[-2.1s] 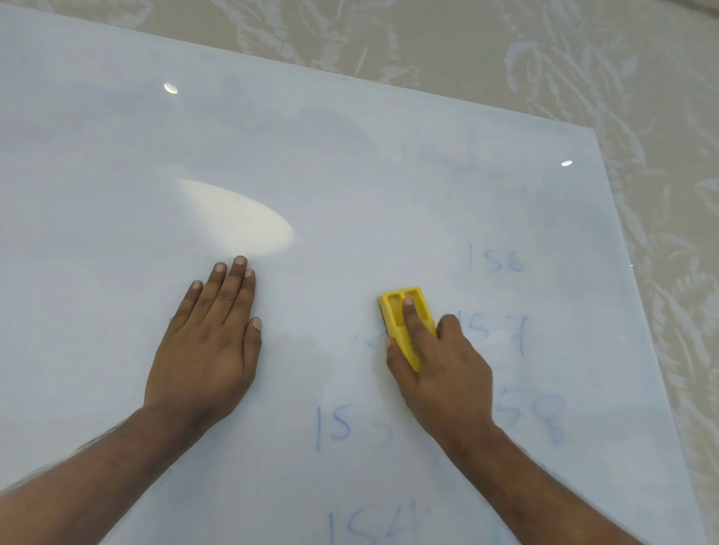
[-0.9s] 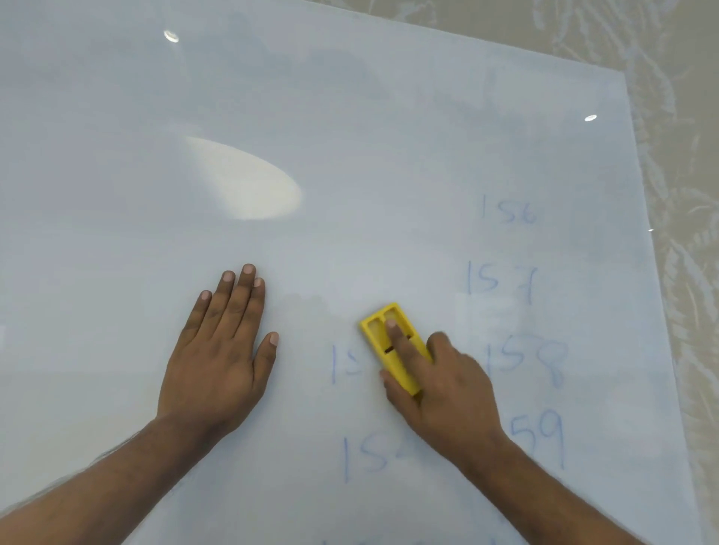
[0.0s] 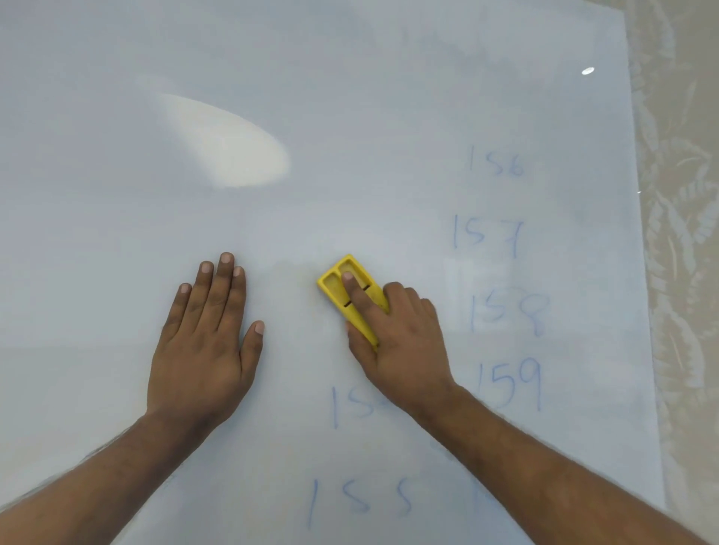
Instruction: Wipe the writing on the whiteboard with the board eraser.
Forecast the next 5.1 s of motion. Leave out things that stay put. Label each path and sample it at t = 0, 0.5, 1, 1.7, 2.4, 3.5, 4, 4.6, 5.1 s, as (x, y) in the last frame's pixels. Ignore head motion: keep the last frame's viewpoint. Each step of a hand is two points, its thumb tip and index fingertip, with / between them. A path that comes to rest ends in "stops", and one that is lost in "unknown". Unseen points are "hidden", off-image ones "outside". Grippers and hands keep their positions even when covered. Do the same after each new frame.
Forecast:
yellow board eraser: (363, 307) (370, 324) (390, 399) (409, 420) (374, 480) (416, 534) (486, 390) (568, 245) (539, 171)
left hand: (251, 323)/(230, 269) (250, 346)/(228, 294) (250, 376)/(230, 323) (249, 408)/(228, 355) (246, 457)/(227, 402) (251, 477)/(229, 417) (321, 369)/(301, 308) (415, 198)/(396, 145) (415, 189)/(394, 138)
right hand: (350, 326)/(350, 277) (364, 343)/(347, 307) (396, 405)/(370, 377) (413, 433)/(389, 404) (383, 486)/(346, 461) outside/(390, 539) (484, 405)/(472, 363) (566, 258)/(569, 211) (533, 182)/(552, 143)

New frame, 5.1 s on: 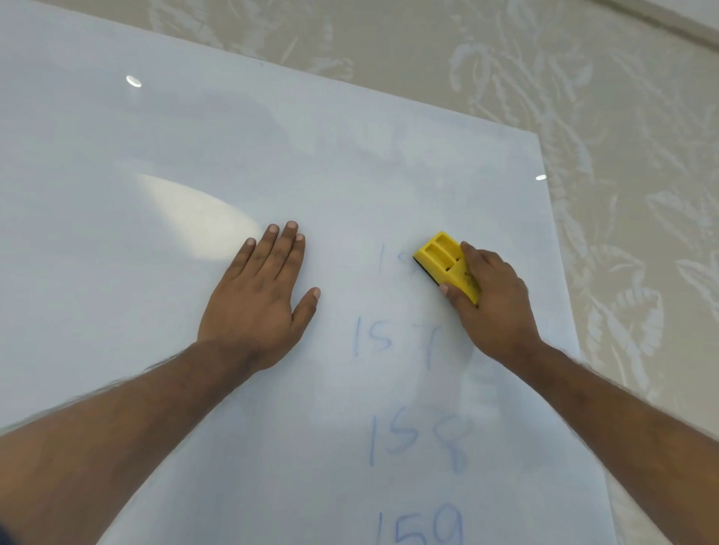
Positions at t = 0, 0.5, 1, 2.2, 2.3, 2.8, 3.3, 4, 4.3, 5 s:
yellow board eraser: (455, 273) (428, 281) (393, 278) (390, 358) (403, 379) (397, 387) (421, 408) (408, 483) (452, 525) (469, 544)
left hand: (310, 287)/(294, 234) (310, 289)/(294, 235) (309, 292)/(294, 240) (302, 341)/(286, 287) (299, 349)/(284, 295) (295, 377)/(278, 319) (294, 409)/(274, 349) (293, 456)/(276, 390) (289, 499)/(273, 428) (286, 544)/(270, 469)
right hand: (448, 285)/(466, 246) (428, 293)/(428, 250) (386, 282)/(388, 251) (375, 369)/(376, 327) (393, 390)/(390, 346) (374, 401)/(377, 354) (397, 426)/(401, 379) (385, 505)/(386, 444) (429, 538)/(429, 477) outside/(453, 505)

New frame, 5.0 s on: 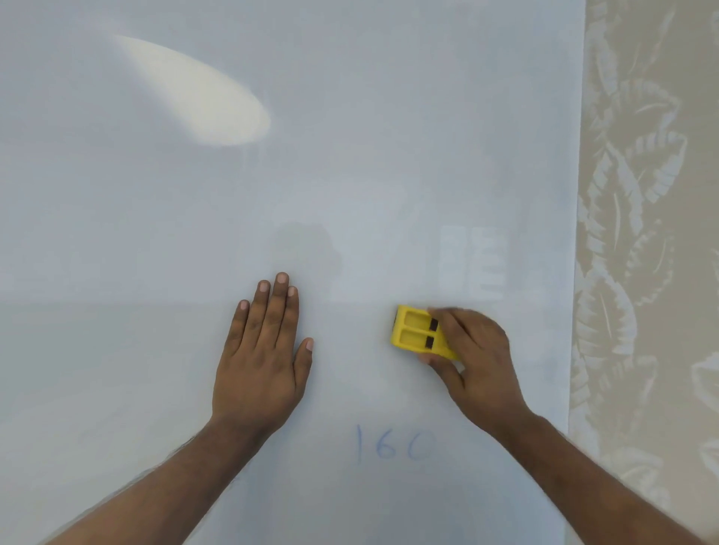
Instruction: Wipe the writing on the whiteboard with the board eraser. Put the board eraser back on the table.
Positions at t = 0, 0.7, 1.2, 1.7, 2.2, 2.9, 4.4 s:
yellow board eraser: (444, 336) (400, 410) (436, 435) (434, 441) (417, 435) (405, 377) outside
left hand: (301, 336)/(282, 287) (302, 368)/(283, 321) (297, 418)/(282, 366) (297, 427)/(282, 375) (278, 422)/(269, 366) (384, 407)/(388, 350) outside
right hand: (427, 348)/(434, 313) (379, 433)/(376, 393) (426, 458)/(417, 418) (413, 457)/(432, 415) (406, 452)/(395, 414) (409, 402)/(408, 343) outside

